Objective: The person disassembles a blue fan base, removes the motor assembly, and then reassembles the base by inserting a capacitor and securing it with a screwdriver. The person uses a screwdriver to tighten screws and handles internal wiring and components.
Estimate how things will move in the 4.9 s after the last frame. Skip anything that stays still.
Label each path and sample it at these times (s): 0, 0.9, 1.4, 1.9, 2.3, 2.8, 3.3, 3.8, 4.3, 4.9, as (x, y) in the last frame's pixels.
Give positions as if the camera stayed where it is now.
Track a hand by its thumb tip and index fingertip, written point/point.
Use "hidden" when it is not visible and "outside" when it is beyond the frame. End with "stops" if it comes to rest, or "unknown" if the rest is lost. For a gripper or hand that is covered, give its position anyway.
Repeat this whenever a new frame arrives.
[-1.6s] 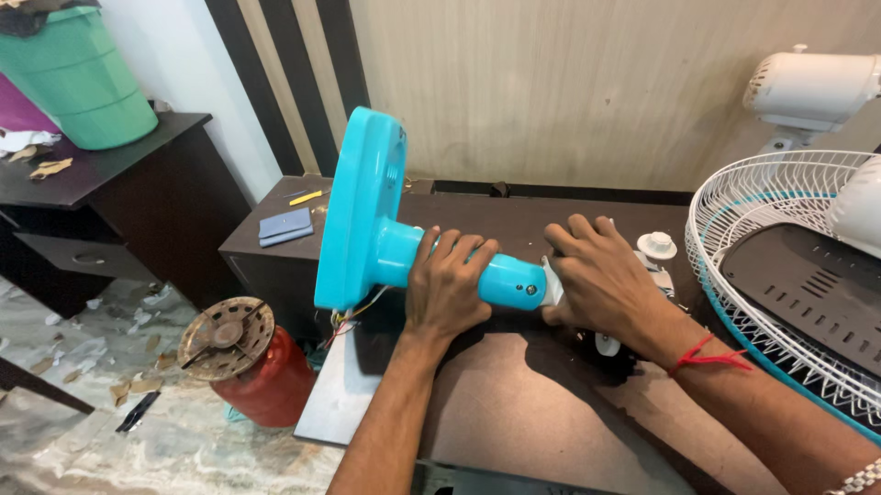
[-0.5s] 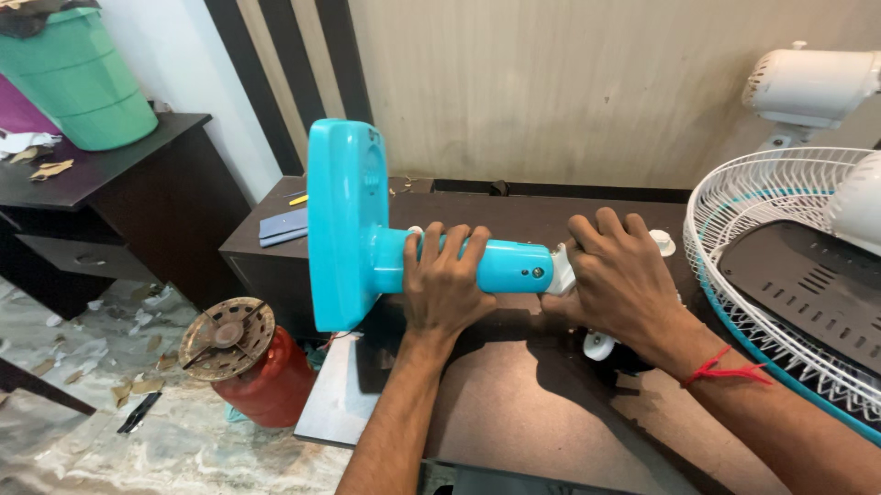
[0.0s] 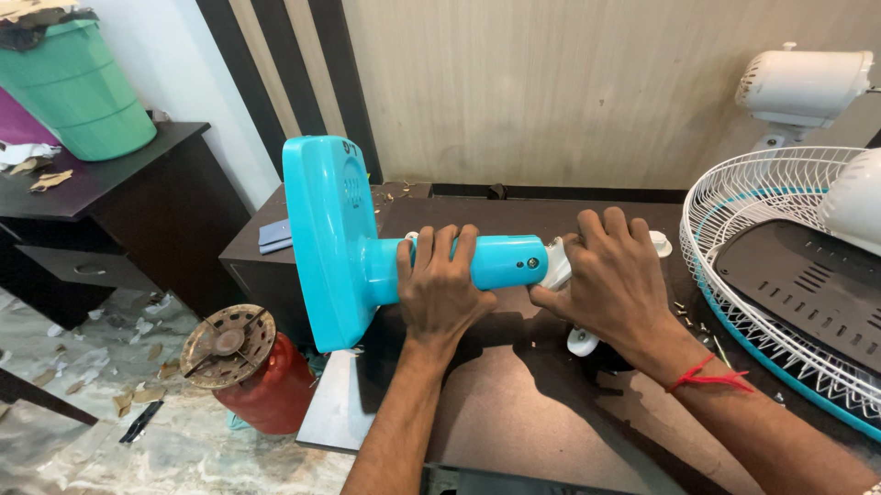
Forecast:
fan motor with white neck bracket: (603, 327) (626, 313) stops
white wing screw: hidden (565, 267) (550, 269) (543, 263) (533, 260) (526, 260) (533, 269) (524, 268) stops
right hand: (538, 289)/(575, 257) (558, 279)/(569, 249) (541, 288)/(561, 262) (543, 274)/(553, 256) (535, 275)/(539, 257) (512, 274)/(529, 238) (527, 297)/(533, 248) (534, 287)/(530, 255) (543, 289)/(519, 251) (525, 255)/(520, 242)

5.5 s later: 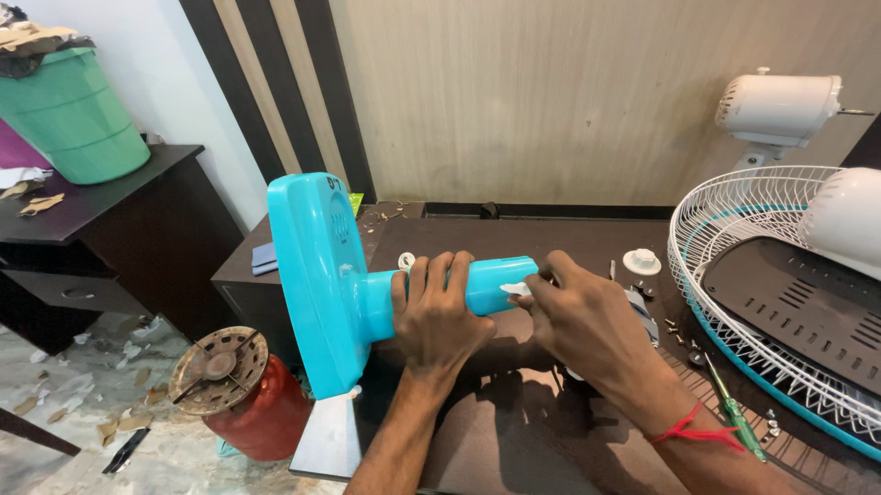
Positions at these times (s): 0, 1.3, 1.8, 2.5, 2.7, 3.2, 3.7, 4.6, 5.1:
right hand: (518, 304)/(536, 295) (529, 321)/(517, 285) (507, 307)/(547, 308) (508, 312)/(508, 275) (521, 325)/(508, 279) (503, 293)/(536, 299) (508, 288)/(554, 326) (527, 320)/(534, 282) (516, 323)/(545, 298)

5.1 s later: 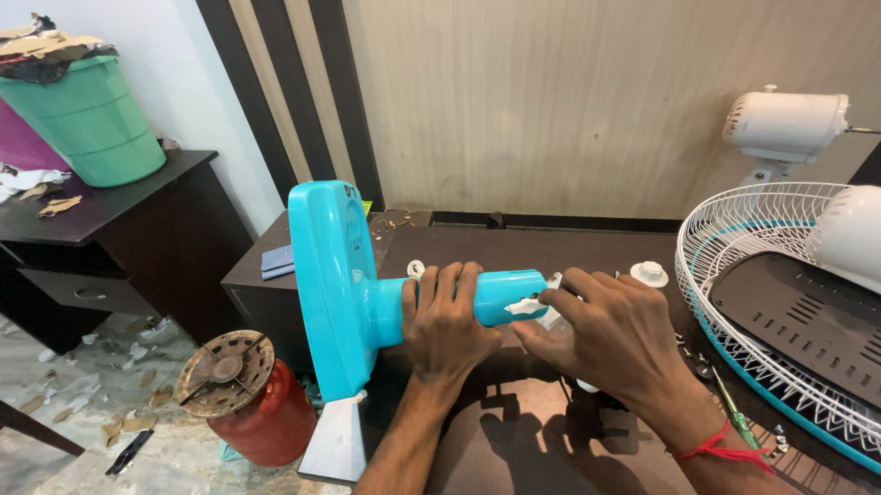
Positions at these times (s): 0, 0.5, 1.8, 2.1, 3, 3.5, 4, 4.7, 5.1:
right hand: (523, 330)/(552, 307) (527, 326)/(553, 302) (518, 312)/(549, 318) (534, 325)/(524, 294) (514, 315)/(548, 289) (531, 325)/(529, 295) (514, 299)/(538, 314) (522, 323)/(542, 303) (515, 316)/(547, 326)

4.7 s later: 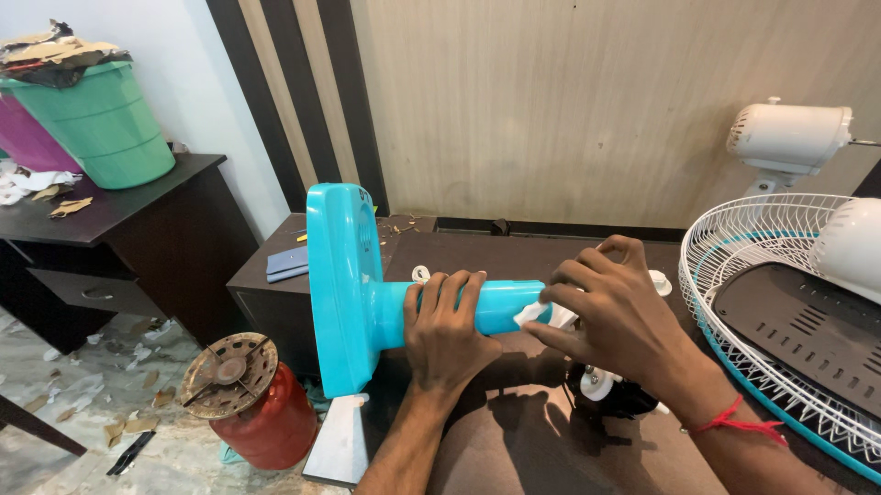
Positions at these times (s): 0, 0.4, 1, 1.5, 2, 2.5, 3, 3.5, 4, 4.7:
left hand: (474, 313)/(479, 276) (472, 313)/(479, 276) (474, 314)/(479, 276) (475, 313)/(481, 275) (475, 316)/(478, 277) (473, 315)/(480, 277) (473, 317)/(479, 276) (471, 317)/(477, 277) (493, 310)/(478, 278) (485, 312)/(479, 281)
right hand: (528, 329)/(549, 309) (521, 322)/(553, 332) (523, 338)/(543, 303) (522, 345)/(560, 328) (526, 338)/(540, 305) (524, 321)/(551, 318) (546, 340)/(512, 308) (529, 345)/(525, 305) (510, 340)/(555, 313) (500, 324)/(554, 323)

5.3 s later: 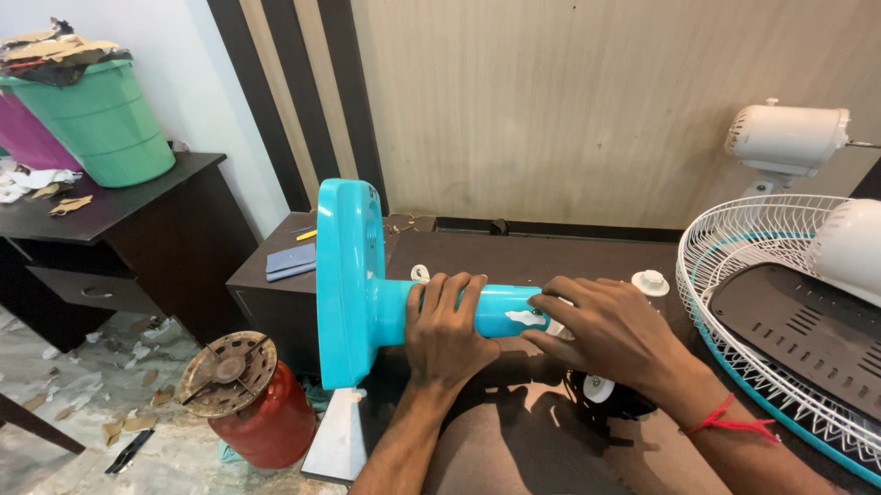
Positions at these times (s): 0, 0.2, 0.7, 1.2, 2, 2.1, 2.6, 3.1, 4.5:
green screwdriver: hidden hidden hidden hidden (737, 433) (738, 433) (759, 378) (626, 286) (578, 338)
left hand: (472, 316)/(478, 279) (471, 315)/(478, 279) (473, 319)/(479, 279) (472, 317)/(483, 281) (470, 321)/(485, 281) (470, 320)/(485, 281) (469, 320)/(484, 282) (472, 335)/(484, 284) (472, 332)/(481, 286)
right hand: (531, 338)/(540, 304) (535, 334)/(523, 311) (542, 344)/(528, 322) (563, 295)/(544, 273) (732, 445)/(760, 438) (736, 451)/(763, 439) (753, 399)/(769, 377) (620, 296)/(630, 271) (567, 350)/(575, 330)

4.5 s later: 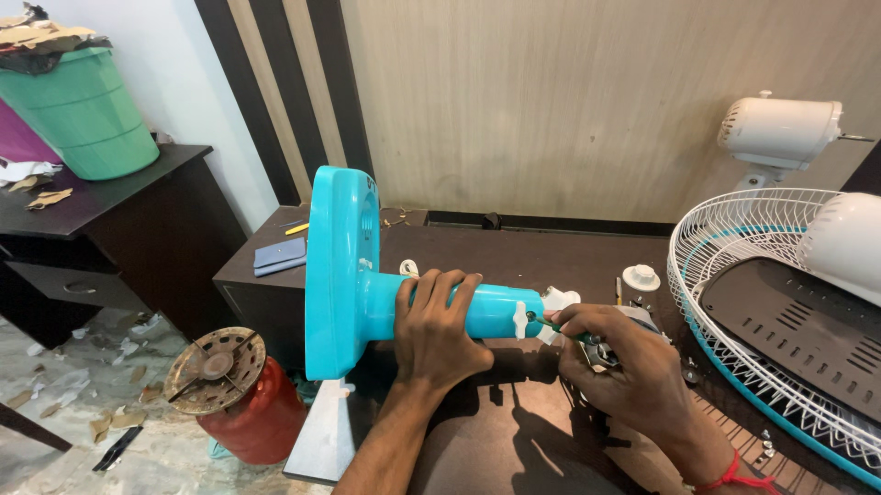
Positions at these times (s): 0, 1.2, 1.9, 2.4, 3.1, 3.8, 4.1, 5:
green screwdriver: (571, 333) (562, 325) (556, 326) (562, 324) (558, 328) (559, 325) stops
left hand: (464, 327)/(473, 281) (466, 328)/(474, 280) (466, 330)/(474, 276) (475, 338)/(489, 281) (498, 364)/(515, 332) (498, 349)/(515, 307) stops
right hand: (560, 345)/(568, 324) (563, 341)/(570, 308) (563, 340)/(570, 328) (558, 344)/(575, 324) (562, 342)/(578, 325) (555, 344)/(577, 324) (562, 337)/(593, 326) (570, 345)/(579, 318)

